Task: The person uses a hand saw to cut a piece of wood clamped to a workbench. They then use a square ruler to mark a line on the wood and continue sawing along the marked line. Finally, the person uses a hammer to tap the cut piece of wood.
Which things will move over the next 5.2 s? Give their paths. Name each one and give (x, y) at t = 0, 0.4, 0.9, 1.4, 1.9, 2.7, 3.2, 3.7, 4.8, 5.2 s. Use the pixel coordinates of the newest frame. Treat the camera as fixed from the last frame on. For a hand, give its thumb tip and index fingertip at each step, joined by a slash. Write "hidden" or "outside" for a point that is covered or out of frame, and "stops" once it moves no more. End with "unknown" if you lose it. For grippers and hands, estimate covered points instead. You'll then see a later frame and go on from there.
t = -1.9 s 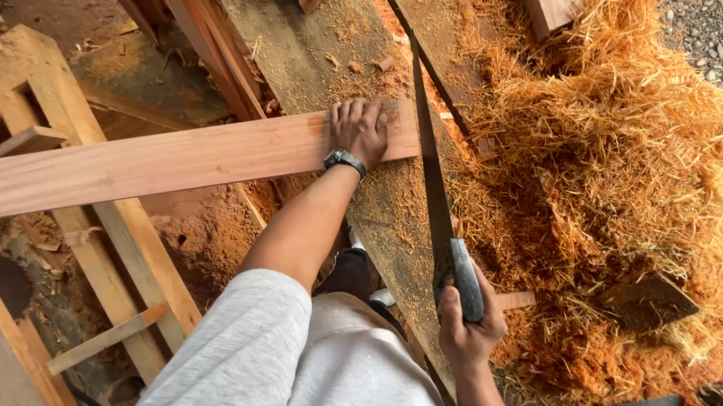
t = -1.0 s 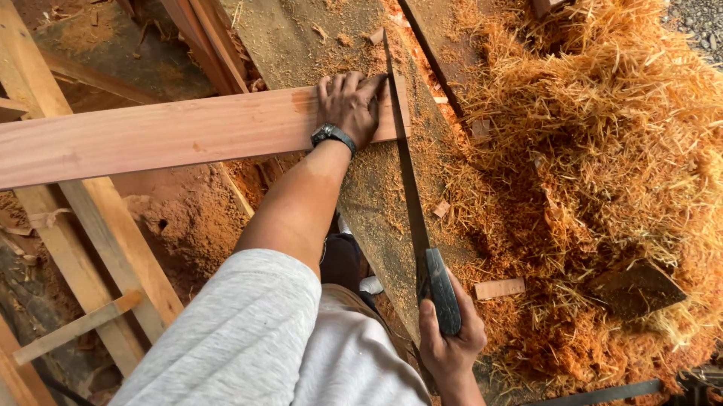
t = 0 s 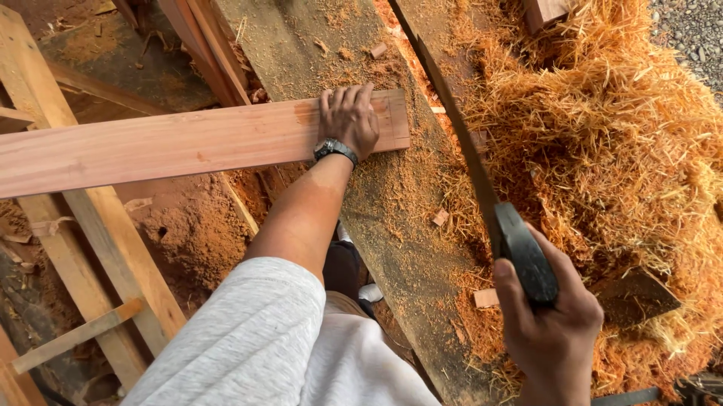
hand saw with dark handle: (479, 180) (462, 191) (419, 190) (418, 214) (418, 214) (412, 189) (411, 182) (410, 174) (408, 162) (410, 169)
left hand: (368, 108)/(370, 83) (366, 105)/(369, 85) (371, 107)/(376, 79) (386, 103)/(383, 87) (385, 104)/(382, 86) (368, 109)/(381, 86) (367, 109)/(380, 87) (366, 109)/(371, 83) (368, 107)/(371, 83) (377, 105)/(372, 82)
right hand: (503, 266)/(528, 232) (478, 259)/(505, 225) (436, 282)/(453, 255) (438, 313)/(461, 284) (439, 315)/(461, 288) (430, 282)/(448, 256) (429, 273)/(447, 249) (427, 263)/(440, 243) (422, 248)/(437, 225) (422, 253)/(440, 233)

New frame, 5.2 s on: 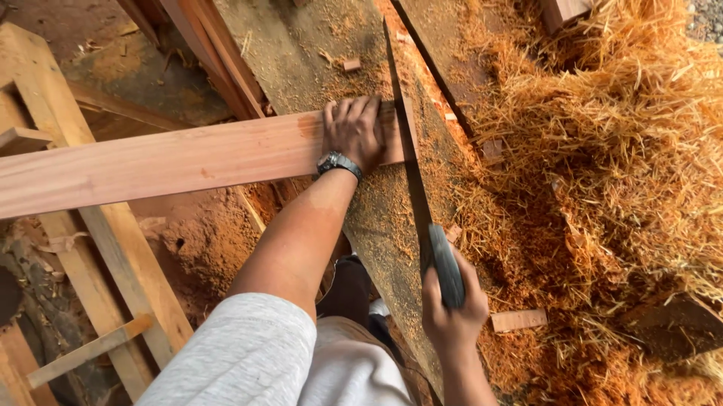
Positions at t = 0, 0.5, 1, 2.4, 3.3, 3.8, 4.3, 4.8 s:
hand saw with dark handle: (416, 183) (419, 210) (427, 239) (407, 150) (421, 223) (427, 243) (427, 240) (422, 226)
right hand: (431, 274)/(451, 252) (432, 303)/(454, 275) (445, 336)/(465, 308) (424, 238)/(441, 213) (442, 324)/(463, 303) (449, 357)/(464, 335) (451, 350)/(474, 325) (439, 327)/(460, 295)

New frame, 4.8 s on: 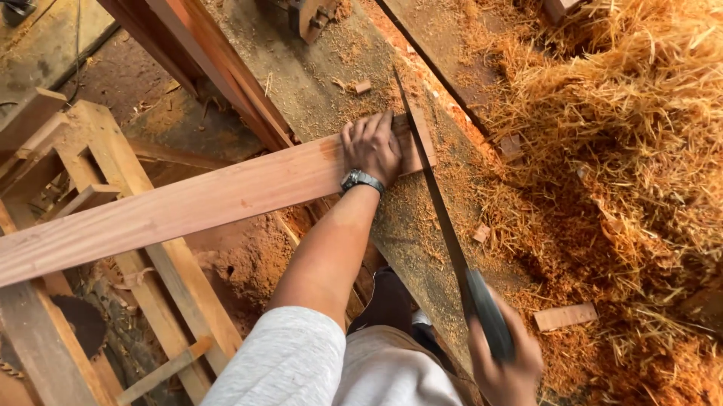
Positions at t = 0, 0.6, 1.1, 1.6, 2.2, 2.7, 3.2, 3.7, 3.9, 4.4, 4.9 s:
hand saw with dark handle: (445, 226) (452, 240) (440, 208) (429, 169) (431, 173) (425, 160) (428, 179) (442, 218) (424, 165) (423, 169) (434, 203)
right hand: (473, 324)/(492, 290) (479, 335)/(497, 305) (467, 298)/(484, 269) (452, 249)/(463, 225) (454, 255)/(469, 229) (448, 234)/(461, 209) (454, 257)/(467, 235) (472, 307)/(490, 283) (452, 238)/(467, 215) (451, 241)/(465, 217) (463, 286)/(479, 262)

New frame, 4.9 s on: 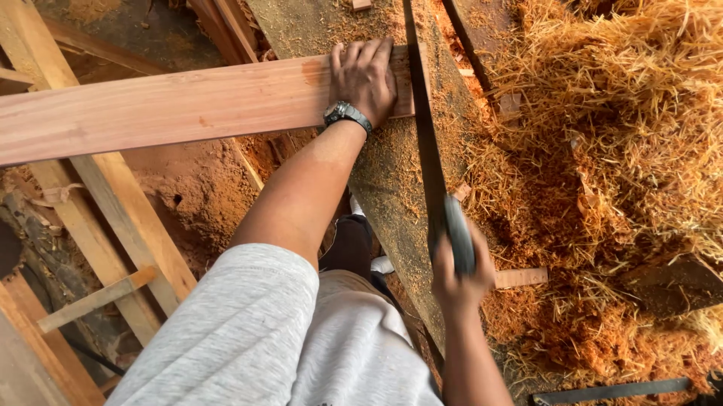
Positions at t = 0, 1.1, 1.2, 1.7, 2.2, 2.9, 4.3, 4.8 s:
hand saw with dark handle: (429, 152) (438, 196) (431, 149) (436, 194) (440, 211) (436, 190) (428, 111) (430, 157)
right hand: (445, 242)/(463, 220) (457, 303)/(475, 281) (447, 235)/(463, 216) (453, 293)/(474, 269) (460, 321)/(476, 299) (451, 288)/(473, 267) (439, 189)/(454, 167) (444, 245)/(463, 225)

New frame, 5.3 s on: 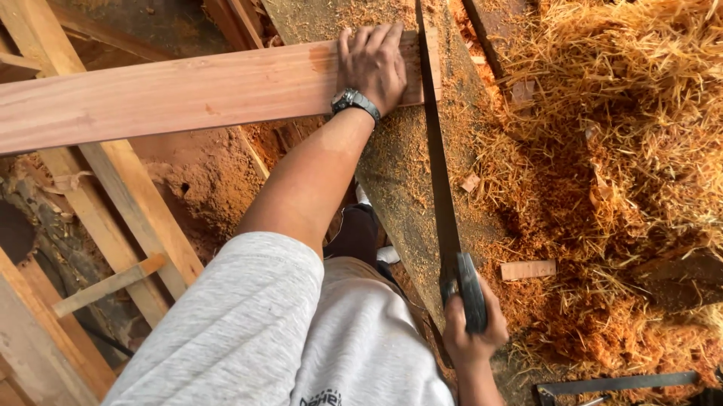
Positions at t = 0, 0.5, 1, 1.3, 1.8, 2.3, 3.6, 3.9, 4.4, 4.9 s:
hand saw with dark handle: (442, 192) (442, 175) (441, 135) (441, 170) (447, 198) (446, 180) (437, 112) (440, 210) (438, 180) (441, 115)
right hand: (458, 300)/(474, 281) (460, 280)/(480, 256) (452, 226)/(474, 201) (451, 265)/(471, 244) (457, 308)/(481, 291) (453, 282)/(474, 259) (443, 209)/(438, 215) (446, 305)/(459, 285) (441, 276)/(443, 260) (439, 205)/(440, 214)

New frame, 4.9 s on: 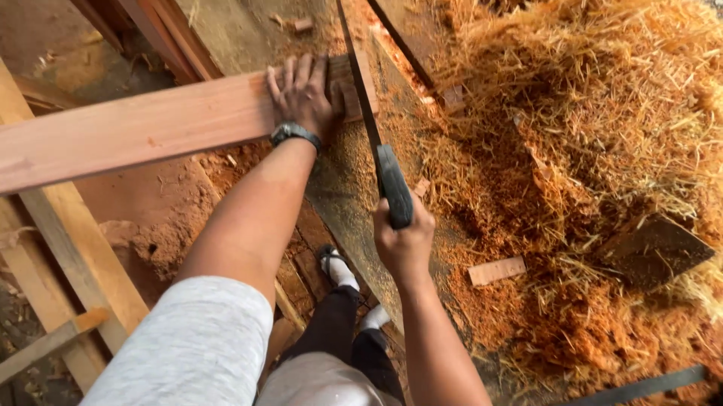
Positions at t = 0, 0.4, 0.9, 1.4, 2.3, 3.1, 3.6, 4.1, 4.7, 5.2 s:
hand saw with dark handle: (367, 113) (373, 157) (393, 219) (390, 200) (368, 100) (367, 89) (358, 65) (374, 137) (376, 148) (392, 222)
right hand: (382, 203)/(385, 213) (394, 246)/(392, 235) (411, 320)/(417, 306) (410, 305)/(419, 283) (383, 190)/(386, 167) (384, 185)/(380, 188) (374, 155)/(376, 165) (385, 230)/(394, 217) (389, 240)/(399, 226) (407, 328)/(421, 306)

